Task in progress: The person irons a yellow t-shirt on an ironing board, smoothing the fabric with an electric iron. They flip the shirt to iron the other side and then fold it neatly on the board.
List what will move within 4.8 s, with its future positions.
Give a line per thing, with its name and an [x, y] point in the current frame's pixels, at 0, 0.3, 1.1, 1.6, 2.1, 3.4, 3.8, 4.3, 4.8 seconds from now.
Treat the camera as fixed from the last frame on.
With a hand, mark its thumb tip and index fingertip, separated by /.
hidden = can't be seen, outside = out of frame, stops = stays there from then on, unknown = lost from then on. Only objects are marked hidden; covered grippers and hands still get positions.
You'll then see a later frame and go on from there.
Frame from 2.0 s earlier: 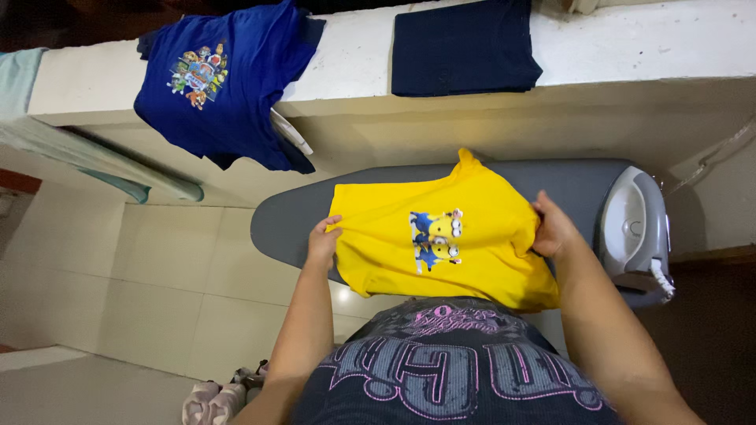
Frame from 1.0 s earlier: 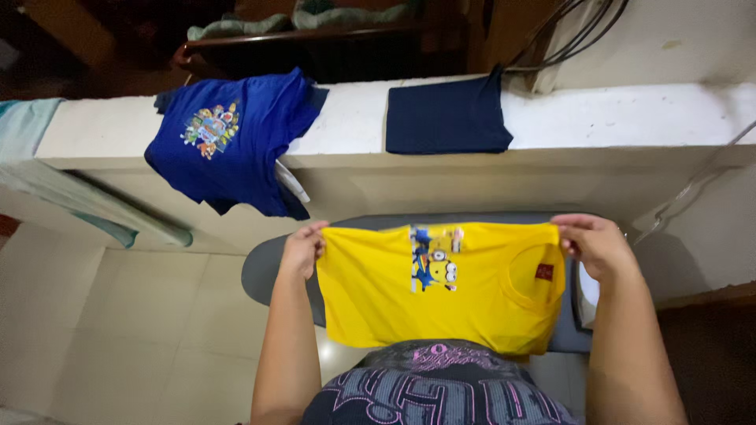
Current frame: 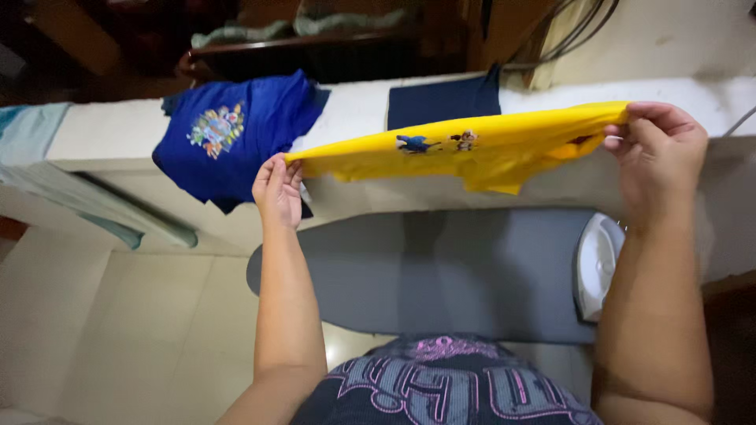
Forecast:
yellow t-shirt: [455, 149] [442, 219] [448, 179] [446, 240] [446, 250] [453, 240] [458, 243] [450, 245] [450, 245]
white and grey electric iron: [599, 267] [599, 267] [599, 267] [599, 267] [599, 267] [599, 267] [599, 267] [611, 241] [531, 264]
left hand: [279, 165]/[282, 161] [333, 239]/[331, 237] [321, 205]/[320, 202] [335, 284]/[336, 280] [339, 293]/[342, 286] [353, 274]/[341, 255] [420, 316]/[423, 283] [461, 315]/[461, 281] [406, 280]/[396, 253]
right hand: [632, 120]/[634, 110] [565, 233]/[556, 232] [588, 188]/[581, 183] [557, 293]/[546, 291] [547, 292]/[545, 292] [537, 284]/[545, 275] [471, 311]/[484, 280] [591, 252]/[627, 233] [491, 294]/[495, 283]

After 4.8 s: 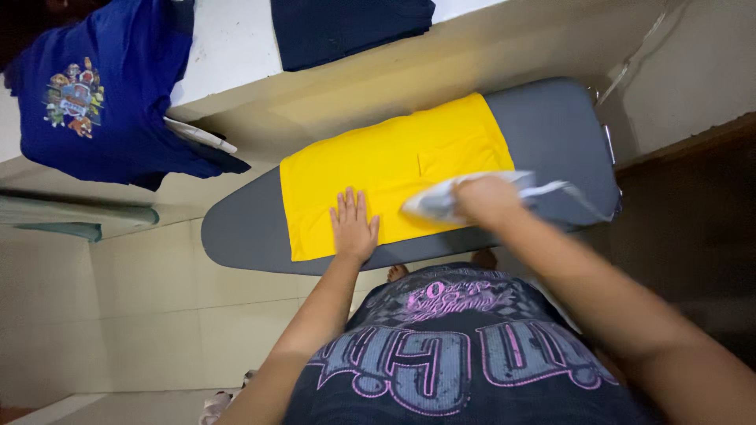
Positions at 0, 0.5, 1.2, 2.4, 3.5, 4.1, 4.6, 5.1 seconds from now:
white and grey electric iron: [463, 198] [518, 204] [505, 202] [344, 235] [289, 253] [315, 260] [314, 242] [287, 236]
left hand: [376, 218]/[359, 192] [377, 220]/[360, 192] [376, 219]/[358, 193] [320, 208]/[307, 206] [296, 214]/[274, 196] [297, 214]/[274, 201] [326, 232]/[296, 209] [326, 233]/[296, 208]
right hand: [462, 214]/[464, 200] [517, 228]/[520, 209] [505, 219]/[509, 200] [381, 228]/[385, 214] [351, 241]/[354, 224] [388, 243]/[398, 227] [385, 224]/[397, 205] [355, 219]/[363, 202]

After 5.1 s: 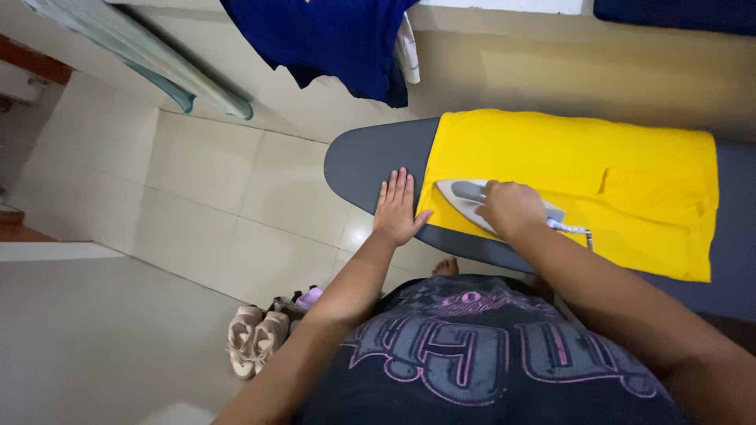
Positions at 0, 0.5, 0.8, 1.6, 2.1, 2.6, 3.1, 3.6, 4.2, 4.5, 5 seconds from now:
white and grey electric iron: [496, 207] [491, 204] [496, 213] [530, 226] [546, 226] [564, 229] [587, 239] [613, 247] [701, 279] [614, 259] [716, 282]
left hand: [429, 212]/[407, 175] [430, 209]/[408, 173] [429, 209]/[409, 173] [454, 209]/[442, 174] [453, 211]/[441, 175] [455, 213]/[438, 176] [473, 211]/[446, 178] [508, 228]/[492, 186] [500, 222]/[488, 185] [495, 211]/[493, 183] [518, 226]/[524, 202]
right hand: [478, 211]/[492, 198] [472, 211]/[486, 197] [479, 219]/[495, 209] [510, 225]/[527, 217] [526, 225]/[546, 219] [544, 228]/[565, 223] [568, 239]/[590, 232] [596, 249]/[616, 241] [691, 296]/[704, 279] [613, 278]/[617, 265] [702, 286]/[730, 274]

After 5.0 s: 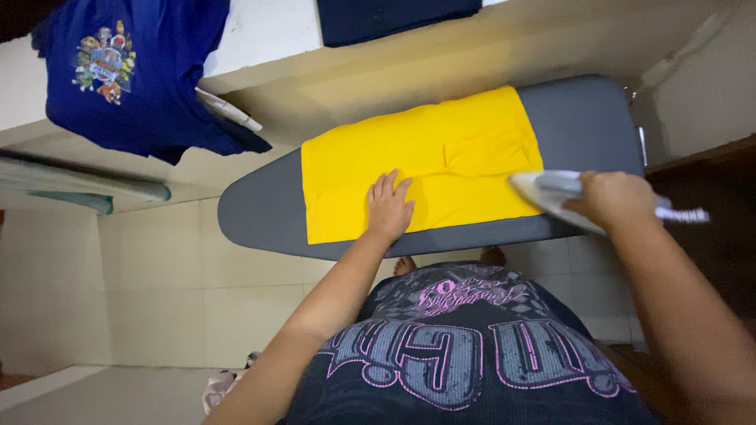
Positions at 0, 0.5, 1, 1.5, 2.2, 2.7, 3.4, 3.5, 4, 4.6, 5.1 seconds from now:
white and grey electric iron: [579, 198] [530, 194] [517, 194] [524, 181] [513, 174] [540, 171] [617, 163] [618, 173] stops
left hand: [411, 204]/[408, 181] [410, 187]/[406, 178] [406, 181]/[403, 173] [439, 221]/[418, 179] [441, 219]/[418, 177] [444, 168]/[431, 145] [450, 159]/[442, 149] [453, 157]/[446, 144] [449, 200]/[456, 186] [445, 192]/[446, 179] [442, 197]/[441, 178]
right hand: [563, 207]/[583, 188] [520, 214]/[525, 195] [507, 213]/[515, 196] [503, 189]/[515, 176] [496, 185]/[509, 170] [518, 166]/[536, 159] [601, 131]/[608, 130] [545, 139]/[550, 130] [540, 192]/[523, 190] [506, 177]/[508, 175] [496, 183]/[496, 173]

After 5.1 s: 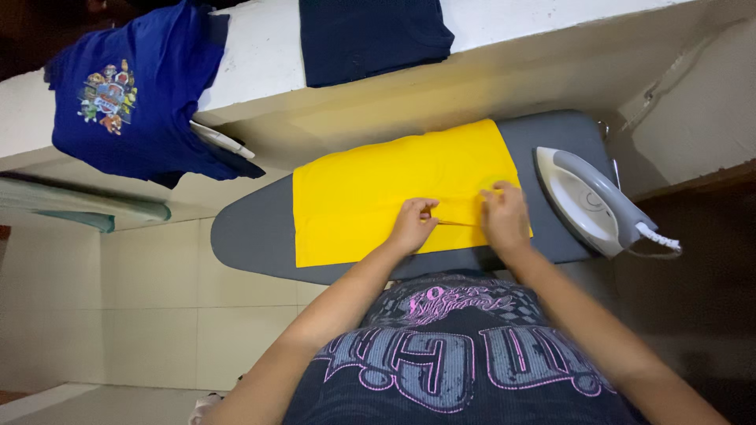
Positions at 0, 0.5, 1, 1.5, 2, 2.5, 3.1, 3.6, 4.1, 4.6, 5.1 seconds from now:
yellow t-shirt: [404, 196] [413, 192] [415, 190] [416, 192] [422, 203] [413, 212] [420, 212] [421, 226] [416, 235] [415, 231] [423, 233]
left hand: [436, 219]/[435, 202] [375, 263]/[365, 228] [325, 251]/[339, 226] [326, 255]/[335, 234] [381, 228]/[376, 202] [358, 188]/[331, 161] [320, 169]/[323, 168] [311, 227]/[316, 221] [307, 247]/[309, 239] [311, 250]/[314, 244] [318, 228]/[324, 221]
right hand: [487, 207]/[486, 197] [494, 251]/[485, 218] [515, 233]/[495, 210] [526, 244]/[505, 223] [469, 210]/[461, 196] [471, 163]/[486, 131] [484, 143]/[496, 125] [521, 181]/[519, 183] [521, 224]/[515, 221] [521, 229]/[516, 224] [529, 231]/[531, 226]

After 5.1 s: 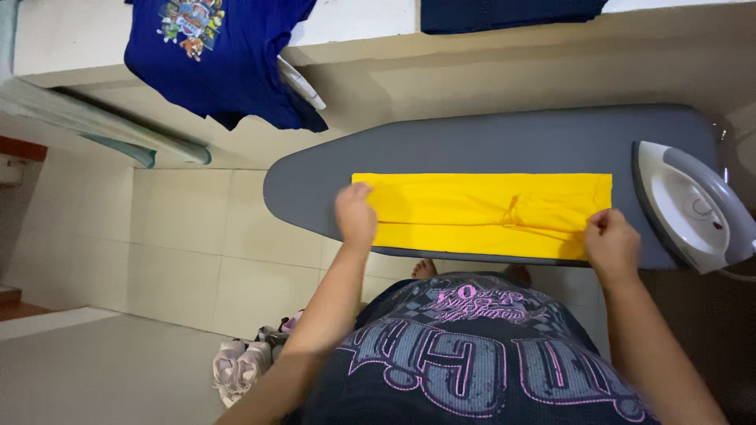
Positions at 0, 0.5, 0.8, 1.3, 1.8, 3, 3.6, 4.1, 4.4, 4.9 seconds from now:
yellow t-shirt: [482, 214] [468, 213] [463, 207] [459, 213] [452, 214] [452, 213] [452, 213] [466, 216] [471, 214] [467, 205]
white and grey electric iron: [693, 207] [693, 207] [693, 207] [693, 207] [693, 207] [541, 183] [545, 208] [520, 203] [486, 201] [436, 194]
left hand: [363, 194]/[370, 188] [456, 203]/[451, 188] [480, 230]/[498, 211] [447, 224]/[451, 220] [501, 219]/[512, 195] [454, 230]/[461, 217] [367, 198]/[356, 188] [359, 214]/[353, 196] [357, 204]/[359, 188] [352, 209]/[349, 174]
right hand: [592, 227]/[595, 223] [567, 217]/[586, 198] [565, 228]/[554, 223] [563, 183]/[567, 184] [530, 227]/[543, 218] [516, 186]/[541, 169] [525, 214]/[541, 197] [505, 208]/[517, 191] [475, 212]/[482, 192] [434, 207]/[440, 189]

